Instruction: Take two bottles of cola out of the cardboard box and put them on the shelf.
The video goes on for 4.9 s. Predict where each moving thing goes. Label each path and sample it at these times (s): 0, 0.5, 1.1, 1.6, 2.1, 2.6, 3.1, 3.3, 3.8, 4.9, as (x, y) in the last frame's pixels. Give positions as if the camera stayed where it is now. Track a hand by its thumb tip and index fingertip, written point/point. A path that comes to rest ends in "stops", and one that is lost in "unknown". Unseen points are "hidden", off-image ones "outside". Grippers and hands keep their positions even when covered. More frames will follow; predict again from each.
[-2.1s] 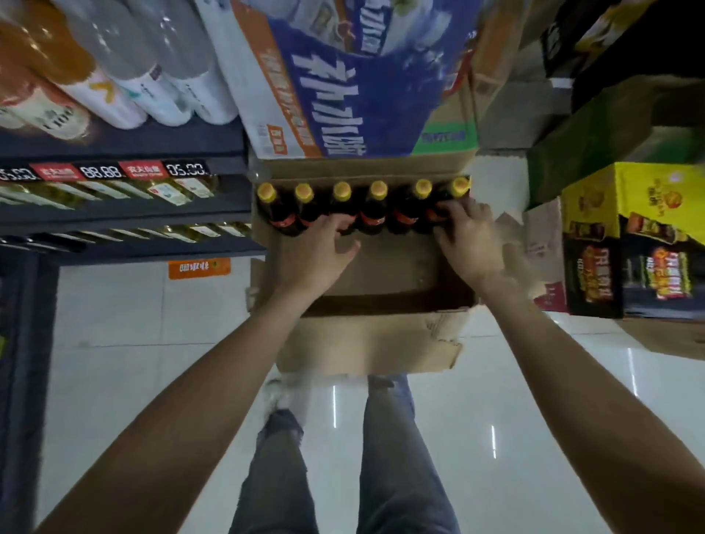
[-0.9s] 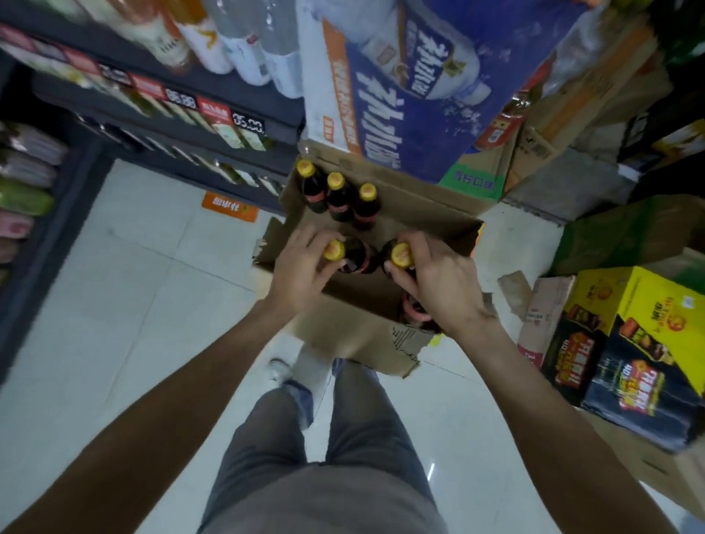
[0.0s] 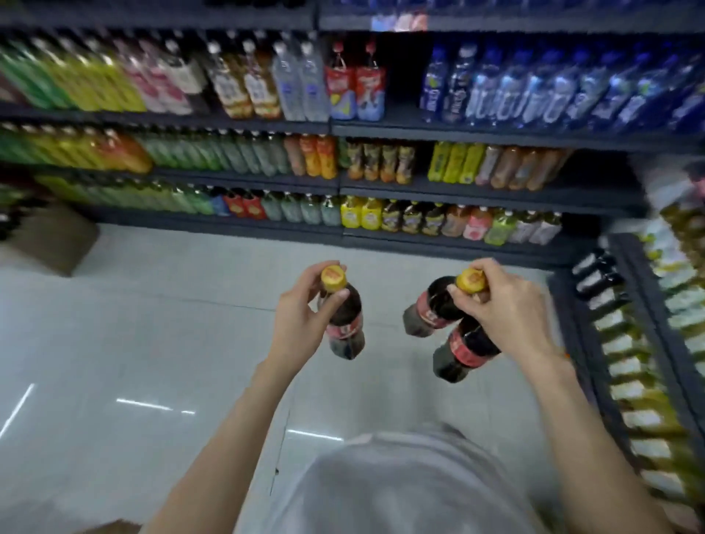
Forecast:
cola bottle with yellow cap: (343, 317) (172, 136) outside outside outside outside outside stops
cola bottle with yellow cap: (434, 307) (229, 135) outside outside outside outside outside outside outside outside
cola bottle with yellow cap: (466, 347) (256, 144) outside outside outside outside outside outside outside outside
left hand: (347, 291)/(343, 267) (156, 106)/(143, 86) outside outside outside outside outside outside outside outside
right hand: (448, 288)/(470, 272) (229, 115)/(238, 102) outside outside outside outside outside outside outside outside

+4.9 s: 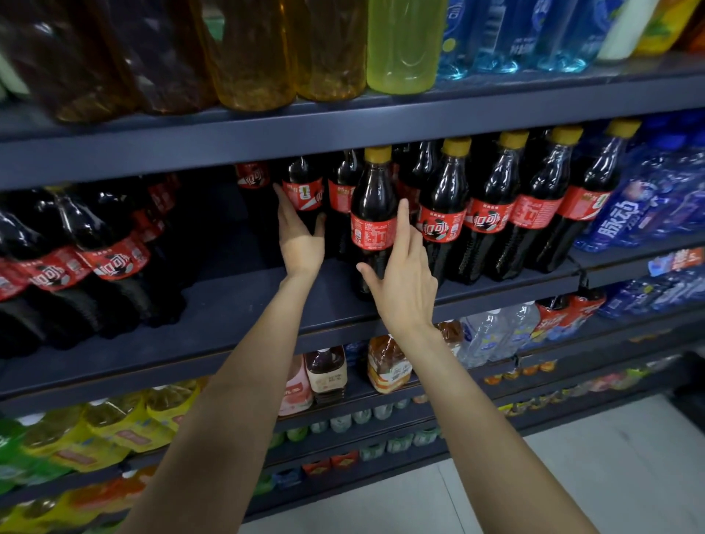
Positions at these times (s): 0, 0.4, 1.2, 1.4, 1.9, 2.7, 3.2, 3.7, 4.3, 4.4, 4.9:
left hand: (322, 216)/(275, 188) (370, 300)/(355, 273) outside outside outside outside outside unknown
right hand: (362, 263)/(406, 201) (419, 315)/(423, 273) outside outside unknown

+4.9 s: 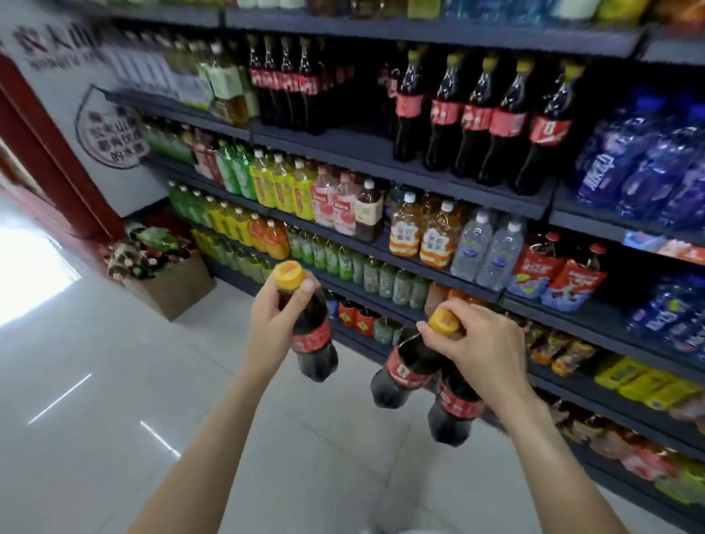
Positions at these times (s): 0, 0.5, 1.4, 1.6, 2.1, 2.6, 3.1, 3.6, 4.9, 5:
cola bottle with yellow cap: (310, 330) (282, 154) (355, 99) (358, 102) (375, 92) stops
cola bottle with yellow cap: (408, 366) (338, 187) (339, 112) (338, 110) (345, 102) (376, 103) (386, 102) (378, 87) stops
cola bottle with yellow cap: (457, 401) (352, 201) (343, 119) (341, 116) (345, 109) (352, 100) (363, 94) (370, 103) (376, 105) (376, 104)
left hand: (312, 280)/(318, 280) (288, 129)/(289, 122) (368, 86)/(359, 63) (364, 125)/(347, 79) (381, 108)/(366, 83) (377, 120)/(378, 97) (384, 122)/(379, 94) (383, 140)/(379, 104) (373, 136)/(368, 99) (373, 136)/(368, 100)
right hand: (417, 323)/(440, 325) (354, 160)/(370, 163) (353, 84)/(370, 94) (353, 81)/(370, 91) (359, 68)/(377, 80) (360, 44)/(384, 51) (386, 34)/(393, 65) (384, 51)/(391, 52) (366, 128)/(388, 110) (367, 128)/(389, 111)

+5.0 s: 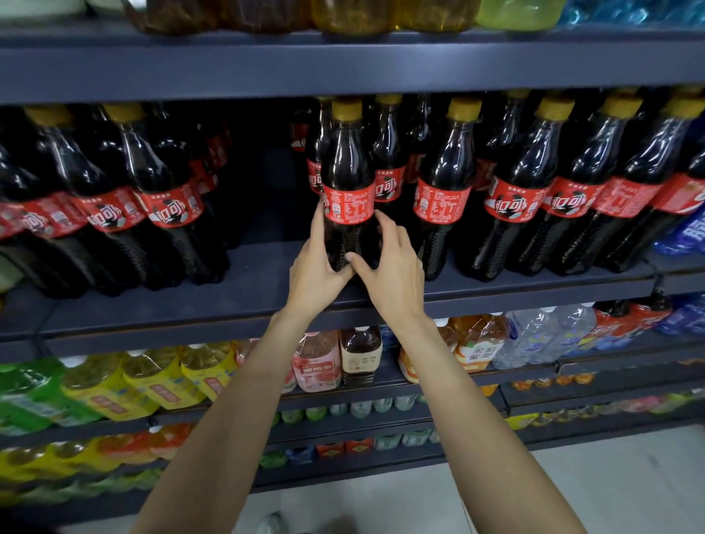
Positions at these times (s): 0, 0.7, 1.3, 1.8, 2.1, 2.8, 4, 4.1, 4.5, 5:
cola bottle with yellow cap: (317, 176) (317, 176) (317, 176) (327, 174) (284, 177) (260, 146) (246, 138) hidden hidden hidden
cola bottle with yellow cap: (348, 200) (350, 201) (335, 203) (348, 203) (320, 200) (299, 187) (271, 165) (257, 160) (239, 156) (225, 163)
left hand: (360, 257)/(321, 193) (284, 265)/(280, 228) (192, 237)/(156, 198) (344, 219)/(312, 165) (304, 211)/(256, 167) (270, 212)/(247, 162) (259, 215)/(236, 176) (256, 231)/(235, 190) (265, 235)/(235, 197) (229, 231)/(220, 207)
right hand: (350, 250)/(378, 206) (346, 242)/(394, 197) (250, 225)/(254, 213) (329, 234)/(383, 208) (319, 236)/(359, 193) (303, 229)/(338, 167) (284, 207)/(313, 150) (270, 202)/(294, 155) (253, 196)/(274, 153) (294, 177)/(323, 134)

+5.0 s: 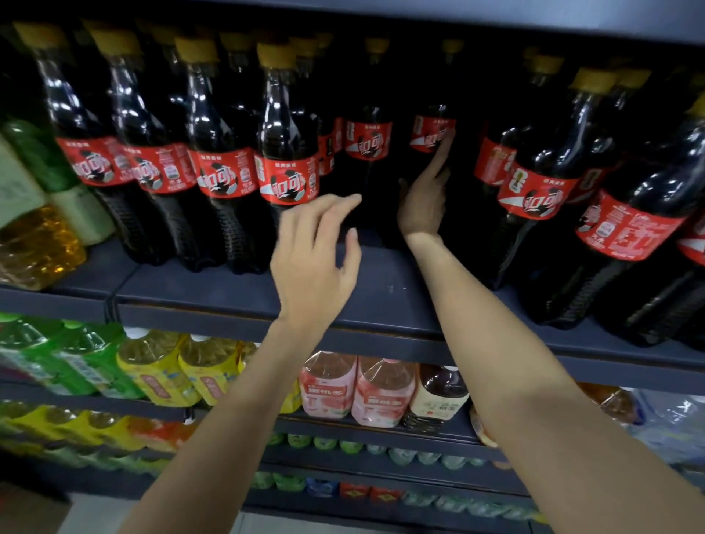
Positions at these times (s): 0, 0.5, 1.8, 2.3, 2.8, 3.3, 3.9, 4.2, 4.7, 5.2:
cola bottle with yellow cap: (589, 182) (589, 182) (589, 182) (589, 182) (589, 182) (589, 182) (589, 182) (589, 182) (574, 182) (573, 181)
cola bottle with yellow cap: (495, 162) (495, 162) (495, 162) (495, 162) (495, 162) (495, 162) (495, 162) (495, 162) (486, 169) (429, 146)
cola bottle with yellow cap: (625, 228) (625, 228) (611, 237) (468, 196) (450, 186) (422, 135) (429, 125) (432, 123) (432, 123) hidden
cola bottle with yellow cap: (534, 193) (534, 193) (507, 211) (378, 187) (369, 189) (361, 184) stops
cola bottle with yellow cap: (432, 133) (372, 163) (376, 154) hidden hidden hidden hidden hidden hidden hidden
left hand: (346, 221)/(347, 190) (311, 226)/(265, 172) (513, 251)/(445, 193) (388, 223)/(318, 179) (379, 230)/(315, 188) (373, 239)/(318, 188) (392, 238)/(378, 202) (492, 229)/(459, 178) (486, 224)/(455, 158) (430, 195)/(407, 142)
right hand: (406, 178)/(454, 135) (343, 214)/(408, 143) (538, 273)/(648, 220) (430, 246)/(482, 180) (408, 245)/(475, 180) (404, 183)/(447, 133) (422, 188)/(449, 129) (558, 227)/(580, 205) (525, 221)/(594, 182) (518, 218)/(581, 179)

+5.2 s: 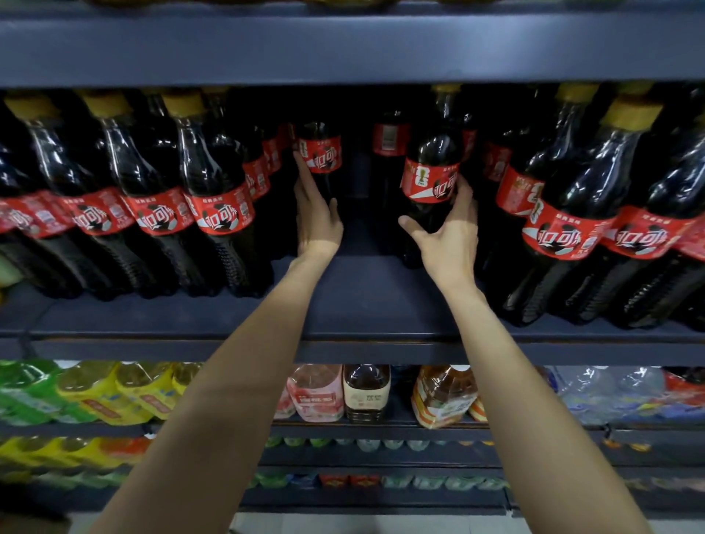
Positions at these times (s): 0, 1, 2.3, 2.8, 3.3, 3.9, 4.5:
cola bottle with yellow cap: (428, 181) (390, 182) (294, 176) (310, 173) stops
cola bottle with yellow cap: (321, 154) (297, 157) hidden hidden hidden hidden hidden
cola bottle with yellow cap: (390, 139) hidden (395, 137) (385, 182) (314, 225) (288, 202) (278, 203)
left hand: (331, 200)/(295, 153) (316, 233)/(308, 200) (325, 240)/(286, 192) (328, 247)/(302, 207) (326, 254)/(263, 193) (286, 244)/(242, 197) (440, 189)/(416, 146)
right hand: (402, 217)/(456, 173) (383, 236)/(416, 171) (375, 193)/(414, 140) (360, 253)/(405, 190) (295, 290)/(319, 199) (287, 257)/(309, 189) (435, 229)/(459, 177)

